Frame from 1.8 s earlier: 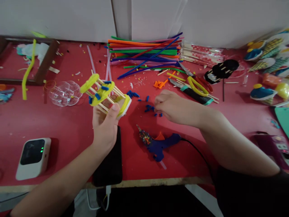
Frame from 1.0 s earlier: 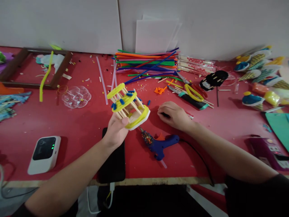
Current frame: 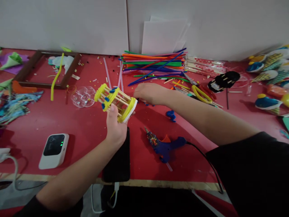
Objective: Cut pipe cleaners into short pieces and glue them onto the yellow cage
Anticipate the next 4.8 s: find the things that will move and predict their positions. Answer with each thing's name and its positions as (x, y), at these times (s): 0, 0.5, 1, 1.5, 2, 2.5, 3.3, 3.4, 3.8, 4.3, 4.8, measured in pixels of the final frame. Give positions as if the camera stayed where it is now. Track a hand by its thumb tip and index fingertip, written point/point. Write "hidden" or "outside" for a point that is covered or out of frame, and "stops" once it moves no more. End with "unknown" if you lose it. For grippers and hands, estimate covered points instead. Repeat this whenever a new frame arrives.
yellow pipe cleaner and stick cage: (116, 102) (123, 104) (127, 105) (132, 106) (134, 106) (134, 106) (135, 106) (135, 107) (133, 110) stops
short blue pipe cleaner piece: hidden (148, 95) (154, 96) (156, 106) (145, 109) (143, 110) (145, 115) (144, 117) (141, 121) stops
left hand: (111, 104)/(121, 101) (124, 106)/(128, 101) (130, 108)/(131, 101) (146, 117)/(133, 105) (153, 123)/(133, 102) (153, 125)/(133, 102) (144, 124)/(133, 99) (142, 125)/(136, 102) (141, 126)/(140, 110) (142, 124)/(140, 109) (145, 121)/(141, 104)
right hand: (139, 98)/(138, 104) (151, 97)/(143, 95) (155, 97)/(151, 96) (155, 110)/(153, 106) (149, 113)/(144, 114) (149, 115)/(143, 118) (151, 119)/(148, 125) (150, 120)/(148, 126) (148, 124)/(145, 131) (147, 125)/(146, 130) (146, 125)/(143, 129)

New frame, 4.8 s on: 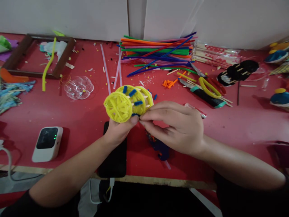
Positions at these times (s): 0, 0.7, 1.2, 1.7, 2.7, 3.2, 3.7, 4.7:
yellow pipe cleaner and stick cage: (128, 104) (127, 101) (127, 101) (125, 99) (120, 82) (143, 27) (159, 64) (159, 66)
red lighter: (196, 110) (196, 110) (196, 110) (195, 109) (203, 79) (237, 40) (244, 63) (227, 64)
short blue pipe cleaner piece: (135, 115) (135, 112) (135, 112) (133, 110) (127, 86) (147, 17) (166, 63) (168, 63)
left hand: (141, 117)/(138, 97) (138, 111)/(136, 96) (139, 112)/(135, 95) (136, 108)/(126, 88) (125, 81)/(124, 70) (146, 10)/(154, 12) (168, 53)/(165, 60) (170, 58)/(169, 63)
right hand: (143, 121)/(138, 125) (141, 120)/(139, 122) (141, 120)/(139, 123) (196, 111)/(195, 107) (188, 89)/(191, 87) (232, 29)/(189, 65) (196, 74)/(206, 86) (185, 79)/(189, 84)

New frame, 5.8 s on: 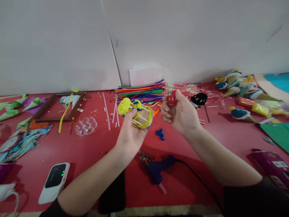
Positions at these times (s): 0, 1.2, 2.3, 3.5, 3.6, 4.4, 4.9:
red lighter: (171, 100) (161, 108) (167, 110) (173, 110) (173, 110) (172, 112) (168, 110)
right hand: (174, 87)/(166, 101) (159, 103)/(157, 109) (160, 109)/(168, 117) (169, 105)/(170, 117) (169, 105)/(170, 117) (175, 98)/(165, 115) (172, 104)/(159, 107)

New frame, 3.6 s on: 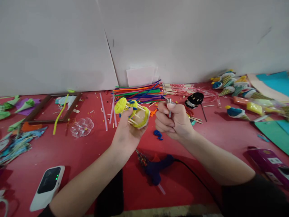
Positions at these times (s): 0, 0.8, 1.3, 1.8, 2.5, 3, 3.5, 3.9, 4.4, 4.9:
red lighter: (170, 109) (169, 111) (165, 109) (164, 109) (169, 115) (165, 117) (162, 117) (163, 118) (154, 117) (153, 117)
left hand: (133, 107)/(136, 108) (132, 108)/(136, 108) (130, 105)/(134, 106) (128, 105)/(132, 106) (129, 104)/(131, 104) (127, 104)/(131, 105) (132, 108)/(136, 109) (131, 107)/(135, 108) (131, 106)/(139, 112) (132, 106)/(137, 110)
right hand: (166, 104)/(168, 116) (172, 97)/(162, 114) (169, 102)/(156, 106) (164, 109)/(163, 112) (166, 111)/(162, 115) (158, 111)/(161, 119) (156, 112)/(160, 123) (157, 114)/(158, 121) (153, 114)/(151, 115) (152, 114)/(149, 122)

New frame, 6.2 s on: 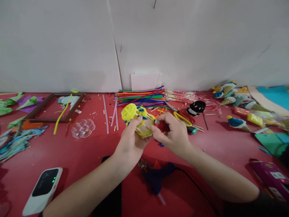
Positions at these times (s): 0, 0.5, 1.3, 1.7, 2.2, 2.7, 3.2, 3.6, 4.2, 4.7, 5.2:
yellow pipe cleaner and stick cage: (139, 119) (138, 119) (139, 119) (137, 118) (129, 130) (129, 137) (140, 130) (134, 135) (130, 137) (122, 132) (122, 130)
red lighter: (160, 125) (159, 126) (158, 127) (172, 117) (177, 138) (182, 143) stops
short blue pipe cleaner piece: hidden hidden hidden hidden hidden (136, 145) (152, 130) (140, 139) (151, 125) (164, 132) (164, 132)
left hand: (145, 116)/(144, 120) (144, 116)/(145, 120) (146, 118)/(145, 121) (142, 115)/(140, 117) (138, 136)/(129, 126) (137, 146)/(128, 133) (133, 140)/(127, 131) (141, 148)/(129, 131) (140, 146)/(129, 132) (129, 134)/(119, 123) (127, 132)/(121, 124)
right hand: (153, 126)/(159, 126) (152, 127)/(156, 127) (151, 127)/(156, 127) (164, 121)/(165, 117) (175, 141)/(171, 139) (142, 149)/(140, 147) (154, 133)/(153, 137) (145, 137)/(145, 141) (156, 127)/(156, 130) (171, 132)/(167, 134) (169, 175)/(158, 163)

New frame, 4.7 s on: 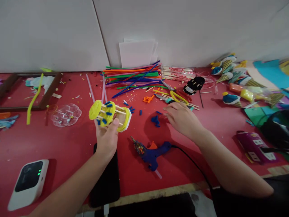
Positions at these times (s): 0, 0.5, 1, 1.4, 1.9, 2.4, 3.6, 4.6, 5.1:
yellow pipe cleaner and stick cage: (110, 116) (110, 114) (118, 115) (128, 117) (131, 118) (132, 120) (133, 120) (108, 110) (118, 113)
blue hot glue gun: (150, 155) (151, 155) (173, 137) (169, 146) (171, 139) (170, 139) (174, 139) (156, 150) (154, 152)
left hand: (119, 117)/(107, 106) (116, 115)/(108, 107) (128, 122)/(112, 113) (135, 130)/(122, 115) (136, 129)/(120, 111) (138, 130)/(124, 115) (138, 131)/(123, 114) (119, 116)/(108, 114) (130, 122)/(115, 113)
right hand: (165, 113)/(162, 115) (163, 153)/(152, 143) (166, 143)/(162, 136) (164, 150)/(160, 141) (167, 146)/(160, 136) (170, 144)/(164, 139) (170, 145)/(166, 139) (168, 153)/(153, 142) (161, 122)/(160, 123)

